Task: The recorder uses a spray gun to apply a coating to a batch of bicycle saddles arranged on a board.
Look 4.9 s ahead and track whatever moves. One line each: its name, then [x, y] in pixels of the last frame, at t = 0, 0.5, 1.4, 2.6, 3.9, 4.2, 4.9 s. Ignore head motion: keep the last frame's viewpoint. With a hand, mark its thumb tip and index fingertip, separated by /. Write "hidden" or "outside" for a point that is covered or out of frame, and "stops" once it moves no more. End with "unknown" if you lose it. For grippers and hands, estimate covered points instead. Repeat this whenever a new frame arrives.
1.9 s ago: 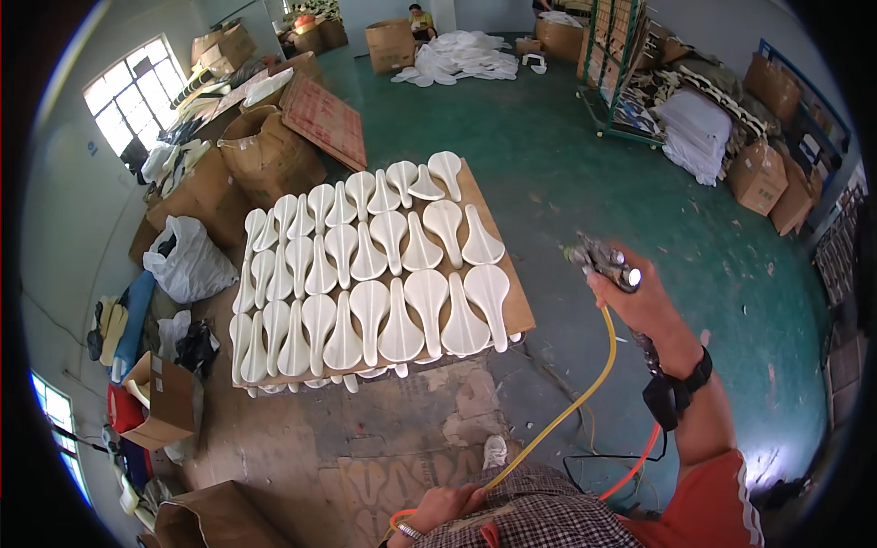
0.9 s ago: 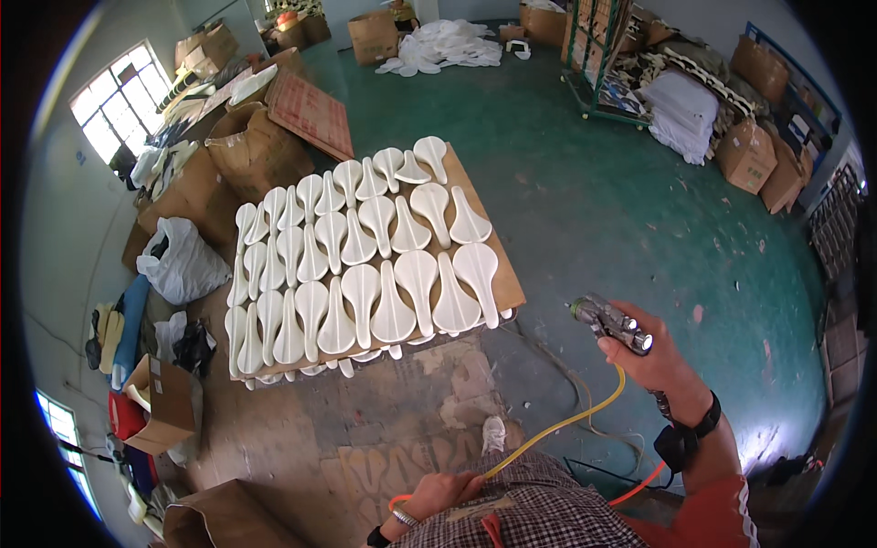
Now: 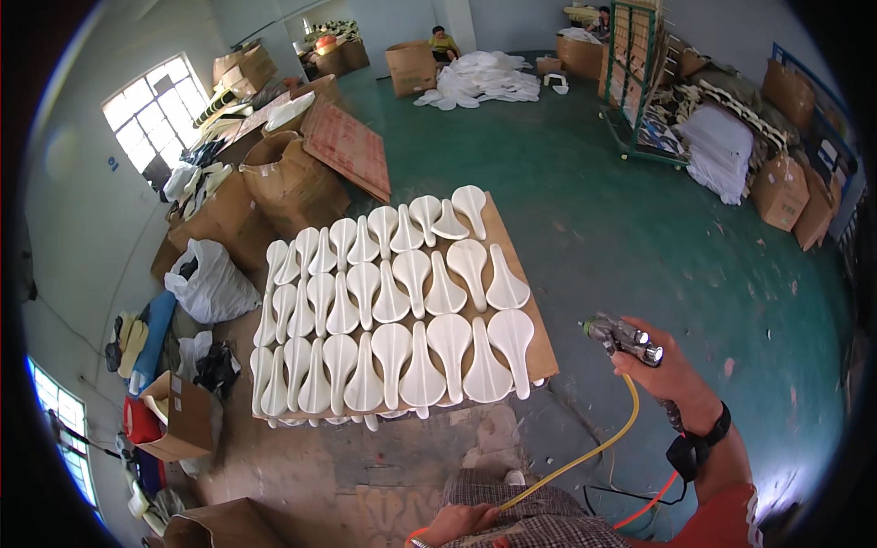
metal spray gun: [623, 338] [556, 195] [487, 157] [477, 146] [558, 348] [571, 363] [573, 360]
yellow and orange hoses: [586, 456] [558, 338] [506, 266] [491, 248] [485, 356] [495, 365] [514, 355]
left hand: [494, 514]/[490, 512] [479, 453]/[479, 450] [459, 397]/[458, 399] [447, 383]/[446, 388] [436, 245]/[443, 250] [441, 244]/[446, 247] [441, 220]/[446, 228]
right hand: [616, 358]/[615, 327] [546, 206]/[547, 199] [479, 165]/[482, 162] [470, 156]/[472, 154] [551, 349]/[552, 358] [557, 364]/[556, 374] [552, 363]/[555, 373]

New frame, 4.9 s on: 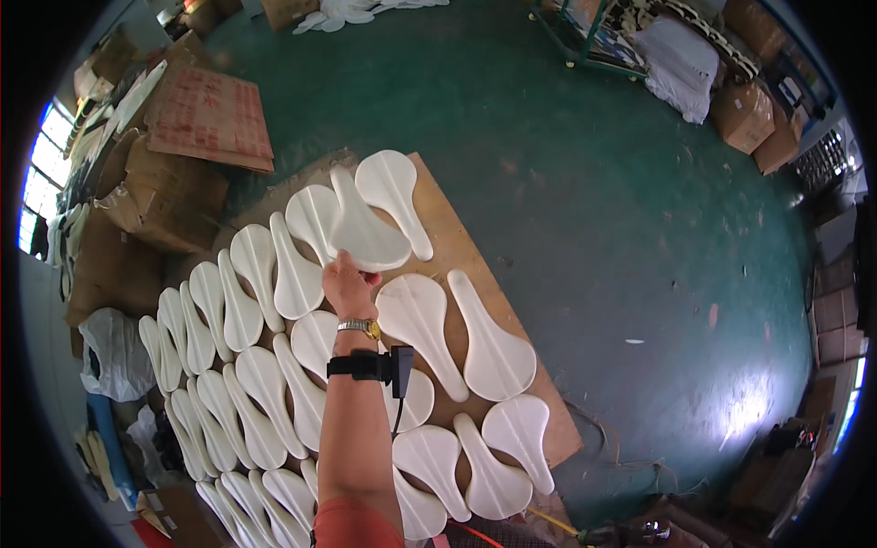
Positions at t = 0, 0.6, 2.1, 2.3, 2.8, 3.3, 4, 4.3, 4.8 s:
metal spray gun: [644, 533] [636, 541] hidden hidden hidden hidden outside [161, 530] hidden
yellow and orange hoses: [552, 519] [551, 520] outside outside outside outside outside outside outside
left hand: [341, 247]/[353, 257] [352, 267]/[357, 271] outside outside outside outside unknown

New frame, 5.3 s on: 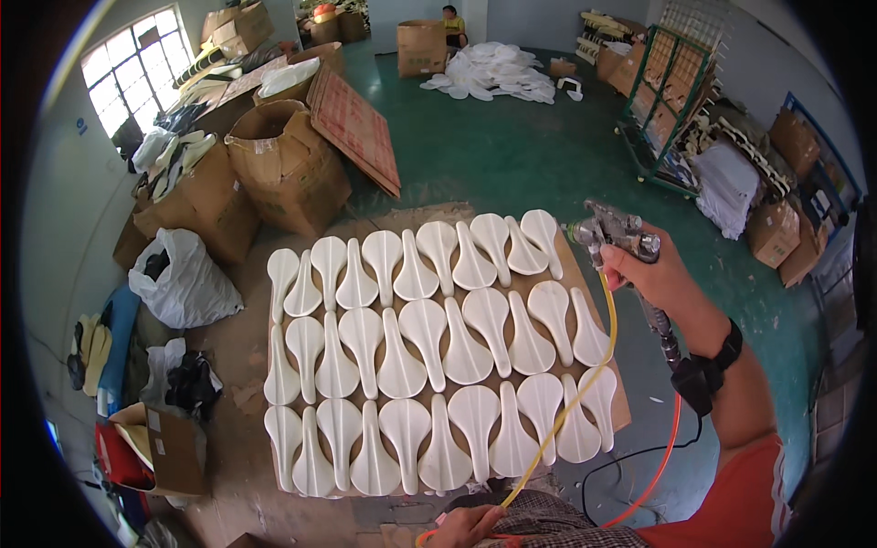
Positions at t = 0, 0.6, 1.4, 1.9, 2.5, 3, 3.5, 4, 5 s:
metal spray gun: [615, 233] [586, 265] [659, 305] [619, 317] [469, 303] [454, 314] [386, 278] [373, 270] [325, 272]
yellow and orange hoses: [578, 393] [592, 416] [631, 447] [595, 462] [463, 482] [447, 473] [416, 467] [387, 445] [355, 442]
left hand: [501, 511]/[499, 515] [504, 520]/[499, 515] [523, 533]/[522, 533] [498, 547]/[497, 547] [381, 542]/[390, 543] [374, 537]/[382, 537] [359, 532]/[370, 534] [357, 535]/[367, 536] [344, 535]/[357, 538]
right hand: [606, 251]/[599, 241] [583, 276]/[578, 271] [650, 321]/[643, 308] [612, 341]/[605, 329] [454, 322]/[467, 317] [439, 344]/[446, 329] [374, 299]/[390, 294] [358, 297]/[375, 294] [313, 299]/[329, 294]

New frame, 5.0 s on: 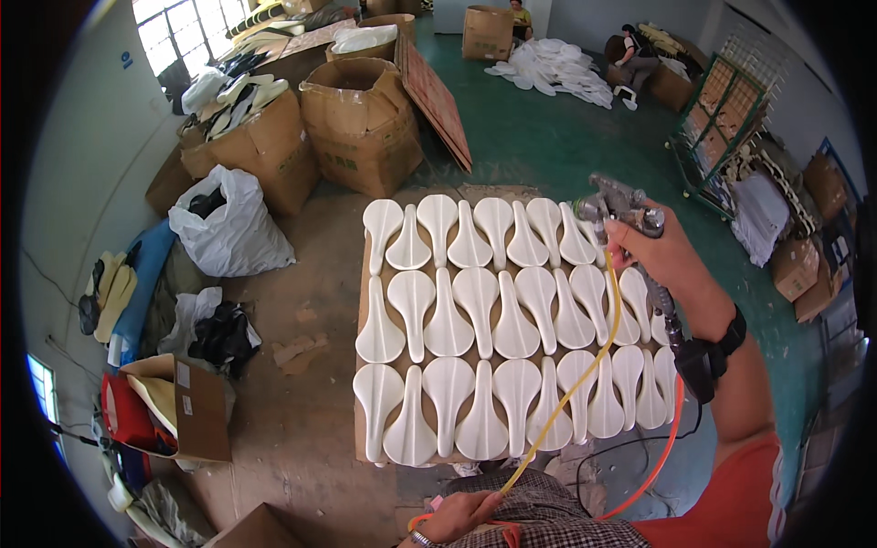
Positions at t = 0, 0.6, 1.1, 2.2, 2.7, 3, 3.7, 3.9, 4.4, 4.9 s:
metal spray gun: [619, 208] [618, 241] [585, 206] [540, 206] [523, 177] [510, 235] [477, 202] [478, 177] [457, 242] [469, 270]
yellow and orange hoses: [586, 373] [603, 396] [582, 385] [556, 381] [533, 377] [534, 400] [531, 393] [517, 384] [522, 402] [538, 413]
left hand: [500, 496]/[499, 501] [498, 499]/[498, 503] [490, 499]/[491, 503] [476, 499]/[479, 501] [471, 501]/[476, 504] unknown
right hand: [607, 228]/[606, 228] [609, 264]/[606, 259] [577, 224]/[583, 227] [531, 227]/[536, 226] [511, 201]/[518, 201] [504, 253]/[500, 242] [468, 223]/[460, 204] [466, 200]/[462, 182] [447, 270]/[443, 255] [460, 300]/[455, 278]

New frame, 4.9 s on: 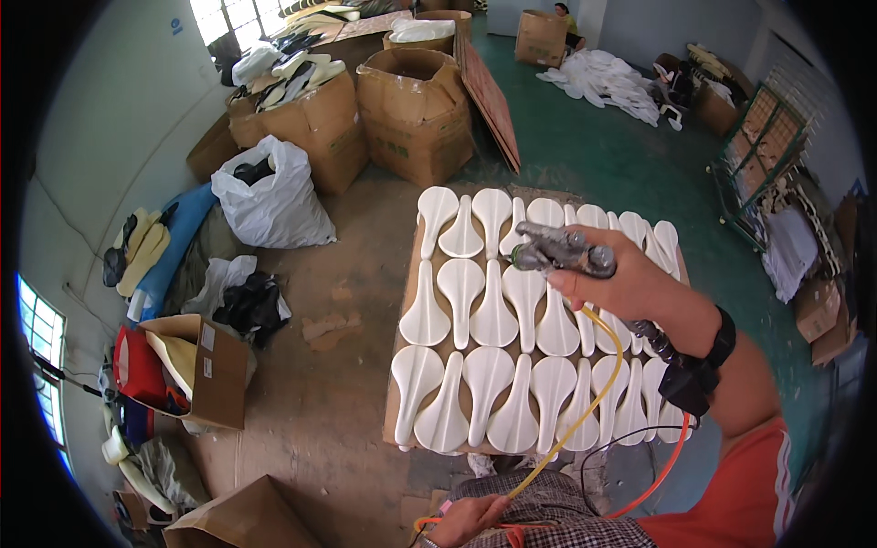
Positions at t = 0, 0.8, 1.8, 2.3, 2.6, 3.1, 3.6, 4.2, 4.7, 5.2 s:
metal spray gun: [562, 252] [669, 419] outside outside outside outside outside outside outside outside
yellow and orange hoses: [598, 400] [634, 505] outside outside outside outside outside outside outside outside
right hand: [554, 278]/[545, 259] [661, 435]/[658, 407] outside outside outside outside outside outside outside outside

